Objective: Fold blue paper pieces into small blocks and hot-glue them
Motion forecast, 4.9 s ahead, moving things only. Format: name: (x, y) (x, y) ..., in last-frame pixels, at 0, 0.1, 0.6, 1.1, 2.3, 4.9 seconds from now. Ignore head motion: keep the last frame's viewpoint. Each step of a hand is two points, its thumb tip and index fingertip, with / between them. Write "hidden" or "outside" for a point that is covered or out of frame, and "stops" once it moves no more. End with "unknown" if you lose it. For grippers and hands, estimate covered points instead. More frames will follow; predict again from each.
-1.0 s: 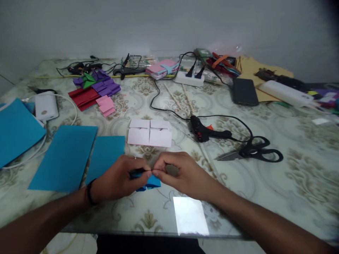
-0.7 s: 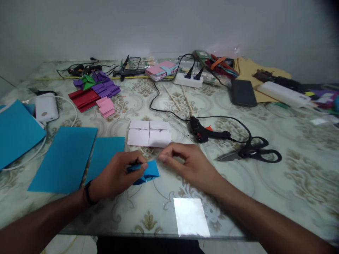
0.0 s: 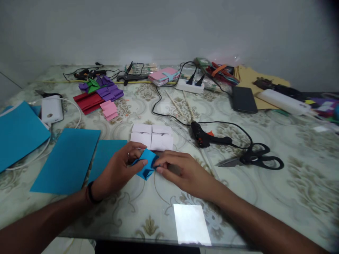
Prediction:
small folded blue paper block: (145, 164) (146, 167) (152, 175) (150, 167) (147, 168) (150, 181)
black hot glue gun: (206, 137) (206, 137) (206, 137) (206, 137) (235, 126) (184, 168)
left hand: (147, 160)/(146, 150) (148, 165)/(148, 153) (151, 172)/(145, 180) (148, 165)/(149, 159) (145, 161)/(150, 153) (150, 169)/(154, 160)
right hand: (156, 169)/(153, 169) (156, 169)/(157, 172) (160, 167)/(153, 160) (176, 141)/(171, 143) (219, 131)/(217, 135) (173, 170)/(185, 176)

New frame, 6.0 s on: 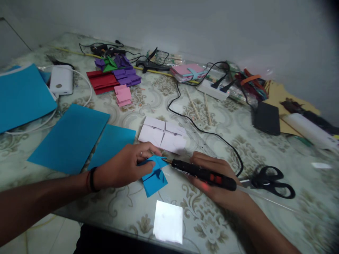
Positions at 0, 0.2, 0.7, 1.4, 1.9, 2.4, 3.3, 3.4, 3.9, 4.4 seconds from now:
small folded blue paper block: (154, 176) (153, 175) (153, 172) (153, 170) stops
black hot glue gun: (204, 175) (205, 174) (206, 173) (207, 173) (207, 173) (204, 174) (205, 173) (205, 172) (208, 168) (222, 142)
left hand: (157, 165)/(162, 157) (156, 165)/(161, 158) (155, 163)/(159, 157) (154, 159)/(159, 154) stops
right hand: (186, 172)/(199, 181) (186, 170)/(199, 180) (188, 171)/(201, 181) (189, 169)/(203, 180) (190, 169)/(203, 180) (188, 171)/(203, 182) (189, 169)/(203, 181) (189, 168)/(204, 181) (191, 167)/(196, 172) (218, 147)/(221, 143)

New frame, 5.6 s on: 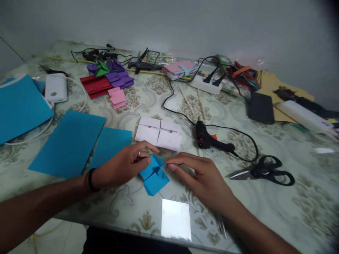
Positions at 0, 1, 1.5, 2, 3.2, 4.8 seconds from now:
small folded blue paper block: (154, 174) (152, 175) (152, 177) (156, 181) (156, 183) (149, 176)
right hand: (169, 165)/(164, 168) (163, 175)/(152, 170) (163, 174)/(153, 170) (159, 172)/(167, 183) stops

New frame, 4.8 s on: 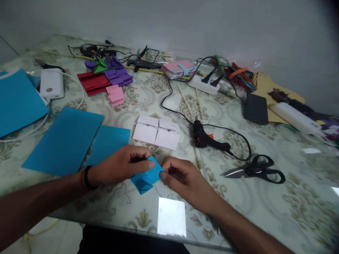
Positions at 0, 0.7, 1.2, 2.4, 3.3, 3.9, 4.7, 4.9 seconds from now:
small folded blue paper block: (147, 174) (152, 166) (153, 169) (153, 170) (150, 167) (151, 173) (148, 158) (150, 162)
left hand: (156, 163)/(142, 171) (154, 168)/(149, 172) (153, 171)/(148, 177) (154, 176)/(144, 178) (153, 170)/(146, 176) (154, 173)/(141, 177) (151, 161)/(144, 168) (153, 164)/(145, 172)
right hand: (159, 172)/(166, 181) (158, 169)/(168, 177) (154, 172)/(159, 180) (159, 171)/(165, 179) (160, 168)/(166, 174) (166, 174)/(170, 175) (168, 158)/(167, 161) (161, 166)/(165, 172)

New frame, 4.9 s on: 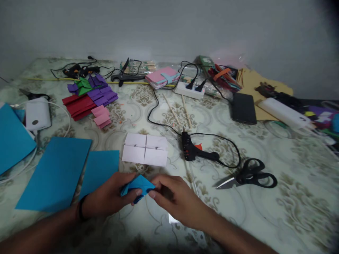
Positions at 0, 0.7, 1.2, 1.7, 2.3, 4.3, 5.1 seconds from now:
small folded blue paper block: (139, 188) (136, 184) (146, 178) (140, 151) (180, 106) hidden (148, 184)
left hand: (142, 190)/(136, 198) (140, 187)/(135, 195) (149, 181)/(142, 191) (143, 151)/(134, 159) (179, 109)/(176, 115) unknown
right hand: (149, 192)/(153, 198) (138, 186)/(144, 191) (148, 183)/(153, 189) (133, 205)/(125, 205) outside/(10, 238) unknown

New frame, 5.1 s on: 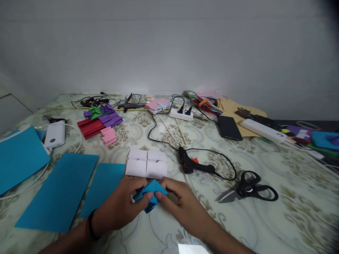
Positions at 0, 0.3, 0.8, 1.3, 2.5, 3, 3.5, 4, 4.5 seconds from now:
small folded blue paper block: (151, 193) (151, 199) (153, 198) (151, 197) (146, 203) (149, 204) (152, 191) (150, 195) (153, 204)
left hand: (151, 191)/(140, 200) (151, 197)/(140, 205) (150, 197)/(141, 204) (148, 198)/(143, 200) (147, 199)/(148, 202) (150, 196)/(147, 201) (148, 184)/(150, 184) (151, 186)/(146, 197) (152, 196)/(143, 210)
right hand: (156, 191)/(161, 201) (154, 194)/(163, 205) (155, 193)/(163, 203) (154, 194)/(164, 201) (150, 202)/(160, 208) (153, 196)/(163, 209) (158, 188)/(166, 202) (155, 194)/(166, 206) (154, 200)/(164, 209)

